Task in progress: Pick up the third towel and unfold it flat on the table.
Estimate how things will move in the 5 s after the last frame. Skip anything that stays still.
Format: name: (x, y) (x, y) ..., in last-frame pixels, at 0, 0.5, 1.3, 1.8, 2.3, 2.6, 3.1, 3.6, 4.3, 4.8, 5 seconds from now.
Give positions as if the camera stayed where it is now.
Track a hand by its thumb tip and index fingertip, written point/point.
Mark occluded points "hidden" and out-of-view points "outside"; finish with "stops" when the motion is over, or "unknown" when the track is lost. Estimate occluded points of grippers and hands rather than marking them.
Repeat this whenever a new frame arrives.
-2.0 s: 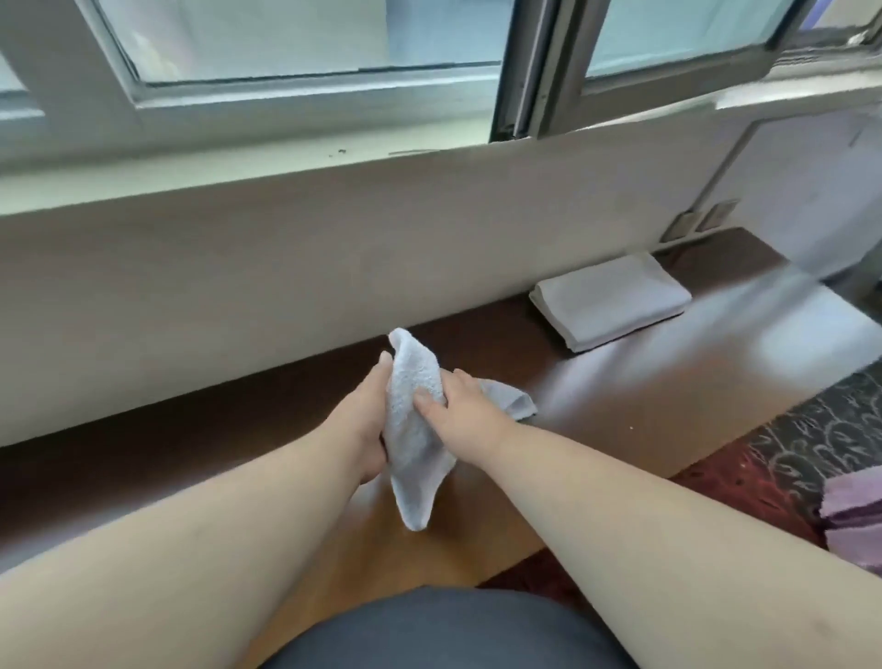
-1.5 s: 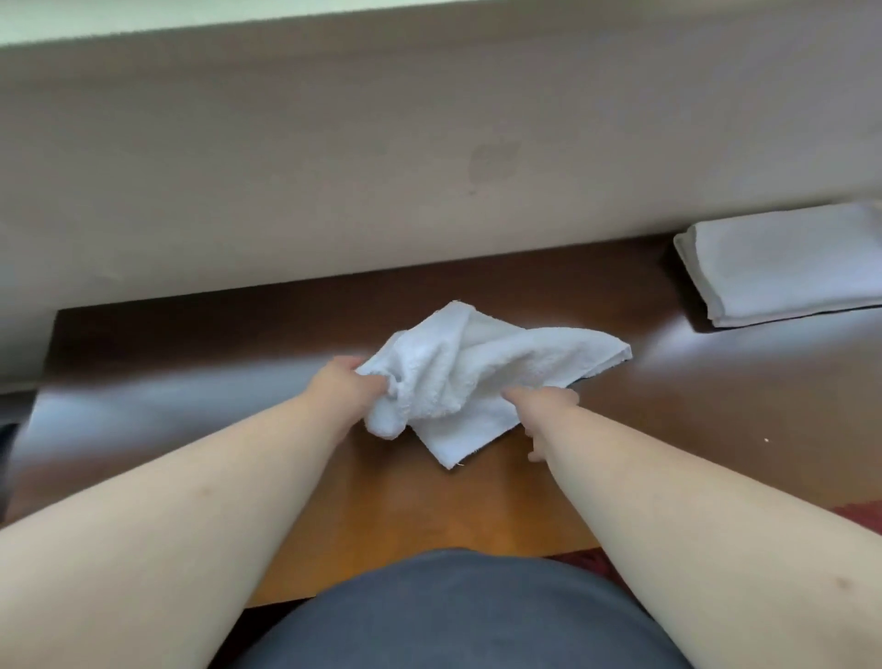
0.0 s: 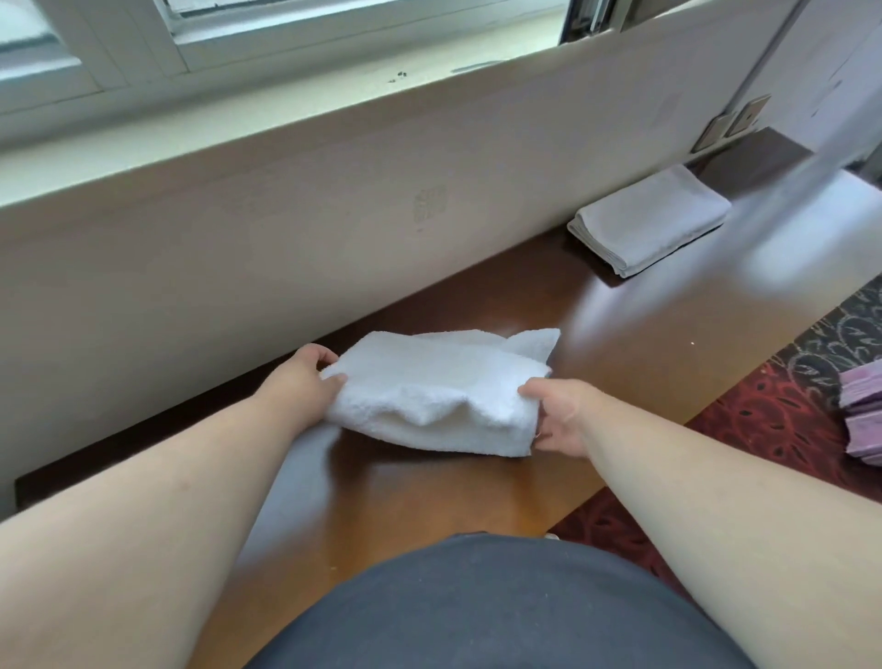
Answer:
white terry towel: (438, 389) (436, 413) (492, 408) (490, 389) (495, 420) (477, 418) (506, 408) (548, 368) (527, 364) (505, 367) (506, 363)
left hand: (339, 374)/(333, 364) (400, 445)/(393, 412) (497, 371)/(463, 363) (450, 306)/(437, 334) (495, 368)/(479, 357) (437, 322)/(421, 312) (444, 280)/(443, 282) (521, 255)/(500, 239) (406, 356)/(395, 338) (377, 367)/(365, 369) (395, 323)/(389, 326)
right hand: (517, 395)/(514, 393) (511, 436)/(517, 437) (524, 403)/(520, 391) (531, 403)/(548, 389) (527, 430)/(526, 403) (523, 389)/(547, 396) (588, 374)/(607, 397) (650, 324)/(645, 332) (612, 378)/(631, 410) (498, 470)/(503, 475) (545, 443)/(544, 468)

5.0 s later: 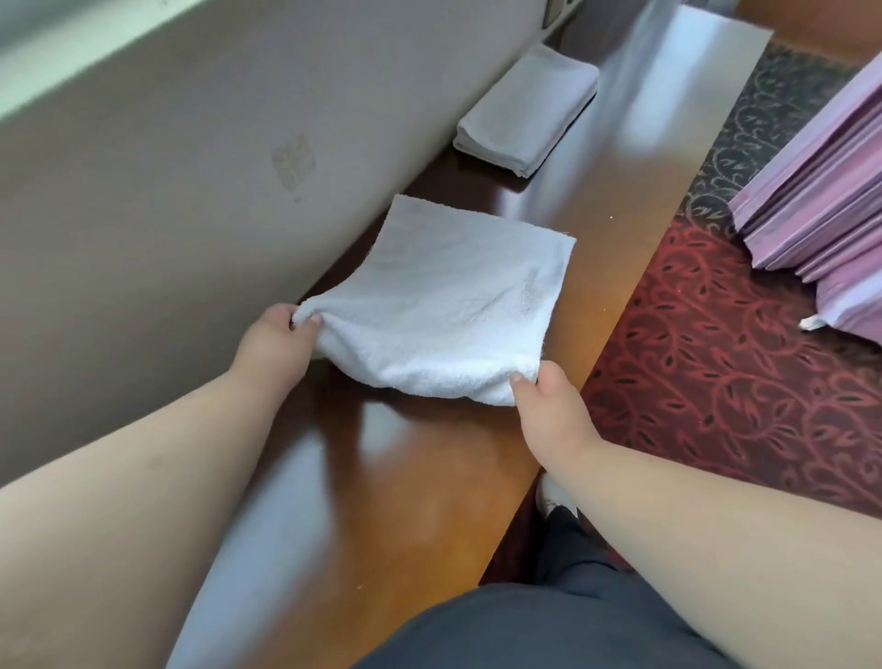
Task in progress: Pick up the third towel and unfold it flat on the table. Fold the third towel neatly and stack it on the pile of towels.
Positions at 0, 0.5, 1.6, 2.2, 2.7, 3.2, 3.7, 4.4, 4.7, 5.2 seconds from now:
white terry towel: (448, 306) (436, 339) (419, 386) (407, 402) (387, 401) (339, 465) (348, 467) (326, 526) (333, 527) (334, 522)
left hand: (314, 312)/(308, 318) (329, 318)/(338, 347) (369, 473)/(367, 486) (312, 446)/(312, 444) (245, 437)/(254, 430) (57, 539)/(76, 521) outside/(245, 638) outside outside outside
right hand: (517, 368)/(526, 393) (487, 388)/(484, 383) (482, 392)/(455, 399) (440, 426)/(449, 403) (425, 433)/(425, 433) (312, 615)/(262, 568) outside/(300, 625) outside outside outside

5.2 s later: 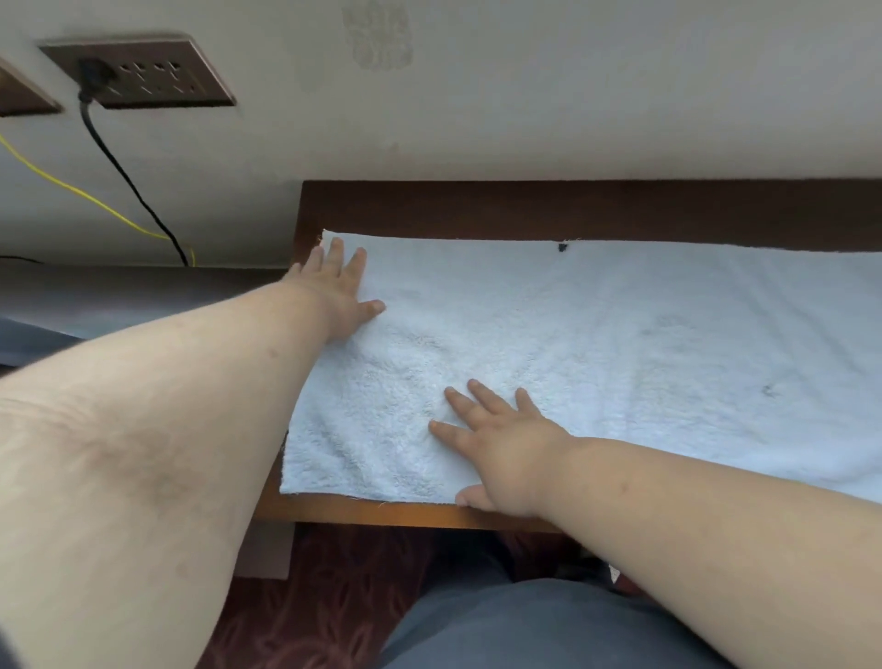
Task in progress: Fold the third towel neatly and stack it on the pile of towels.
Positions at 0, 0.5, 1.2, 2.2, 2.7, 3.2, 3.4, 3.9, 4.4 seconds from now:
white terry towel: (586, 366) (499, 402) (493, 356) (606, 363) (744, 386) (815, 382) (823, 382) (845, 378) (759, 370)
left hand: (380, 300)/(358, 248) (393, 347)/(357, 308) (295, 459)/(279, 467) (375, 453)/(377, 462) (621, 522)/(618, 502) (854, 498)/(848, 482) outside outside outside
right hand: (458, 493)/(431, 415) (396, 299)/(369, 264) (324, 253)/(306, 232) (413, 215)/(407, 218) (647, 166)/(613, 172) (790, 179)/(794, 183) (855, 200)/(828, 196) outside outside/(877, 238)

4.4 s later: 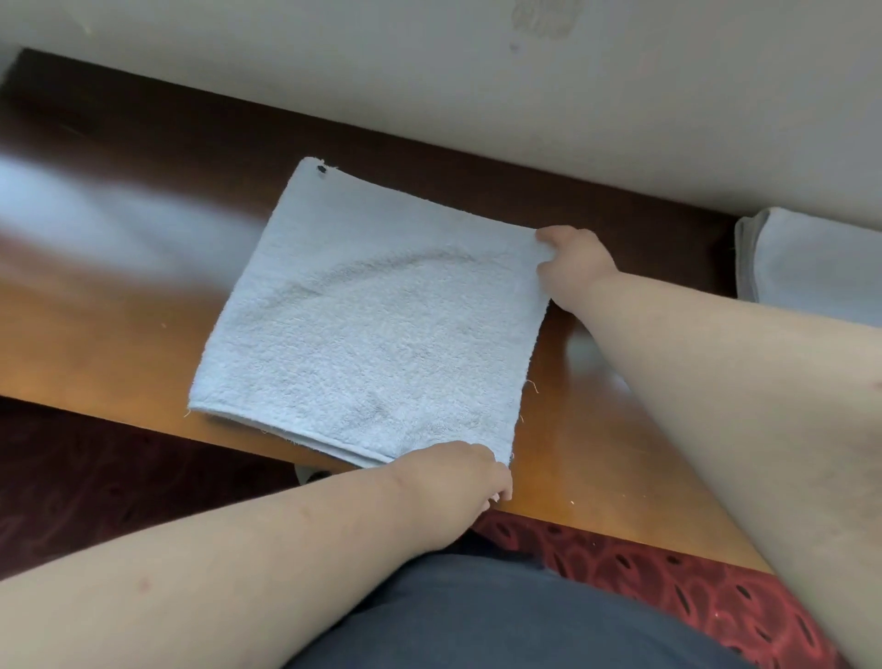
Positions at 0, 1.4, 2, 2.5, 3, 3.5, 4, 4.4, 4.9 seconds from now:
white terry towel: (379, 317) (324, 339) (344, 312) (368, 311) (355, 305) (358, 309) (340, 308) (329, 313) (324, 310)
left hand: (486, 495)/(508, 493) (222, 424)/(257, 369) (191, 255)/(181, 235) (252, 156)/(257, 129) (270, 301)/(257, 249) (237, 303)/(223, 319) (218, 303)/(193, 299) (186, 343)/(165, 359) (190, 386)/(169, 398)
right hand: (556, 262)/(545, 227) (295, 241)/(295, 196) (415, 193)/(459, 187) (480, 237)/(513, 247) (468, 318)/(496, 318) (486, 344)/(490, 359) (469, 356)/(478, 367) (442, 406)/(460, 424) (423, 425)/(430, 424)

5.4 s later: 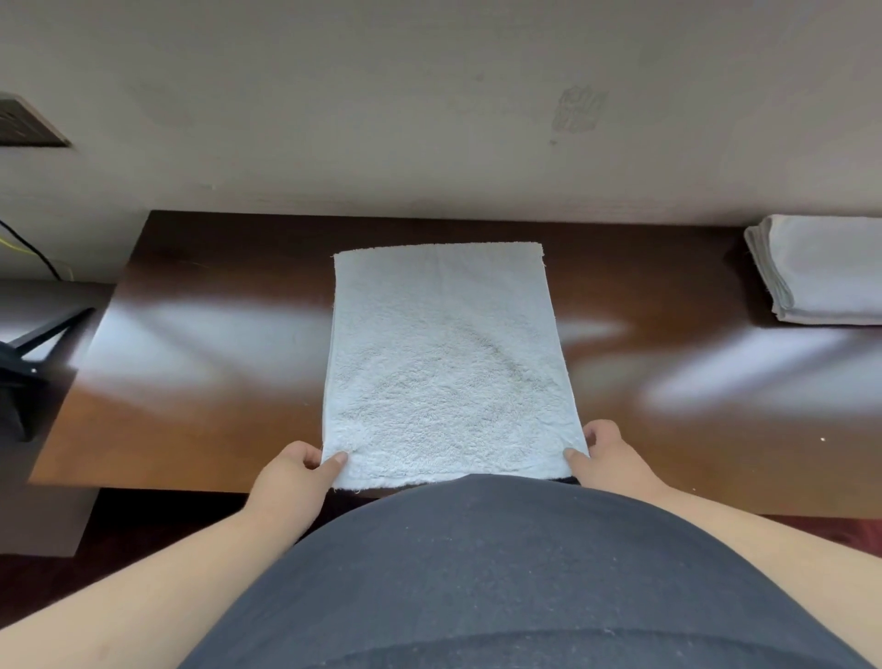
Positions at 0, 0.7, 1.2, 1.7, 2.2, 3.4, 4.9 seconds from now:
white terry towel: (446, 363) (449, 366) (446, 337) (444, 306) (442, 295) (439, 296) (444, 311)
left hand: (341, 451)/(319, 470) (330, 453)/(331, 438) (327, 390)/(319, 411) (327, 262)/(329, 286) (337, 247)/(331, 275) (328, 315)/(314, 309) (325, 379)/(335, 344)
right hand: (569, 449)/(581, 435) (592, 470)/(561, 449) (568, 363)/(569, 370) (553, 256)/(551, 274) (540, 230)/(546, 253) (551, 313)/(569, 306) (564, 373)/(551, 342)

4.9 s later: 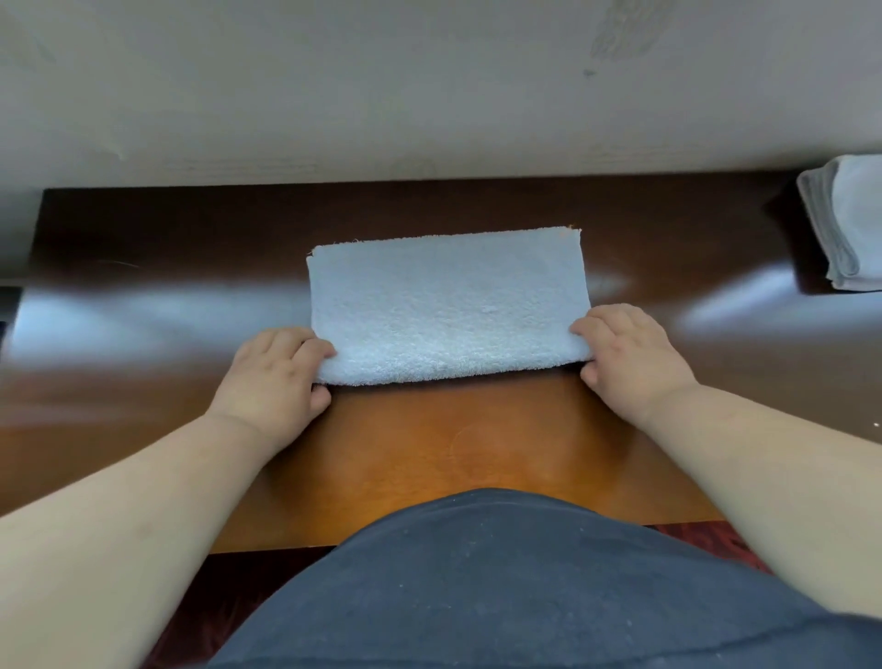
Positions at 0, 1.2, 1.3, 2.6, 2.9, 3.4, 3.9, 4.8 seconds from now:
white terry towel: (449, 306) (462, 369) (464, 369) (859, 471) outside outside outside outside
left hand: (313, 400)/(320, 357) (346, 369)/(341, 357) (341, 369)/(339, 355) (682, 388)/(695, 369) outside outside outside outside
right hand: (595, 371)/(578, 333) (576, 351)/(577, 353) (583, 348)/(582, 350) outside outside outside outside outside

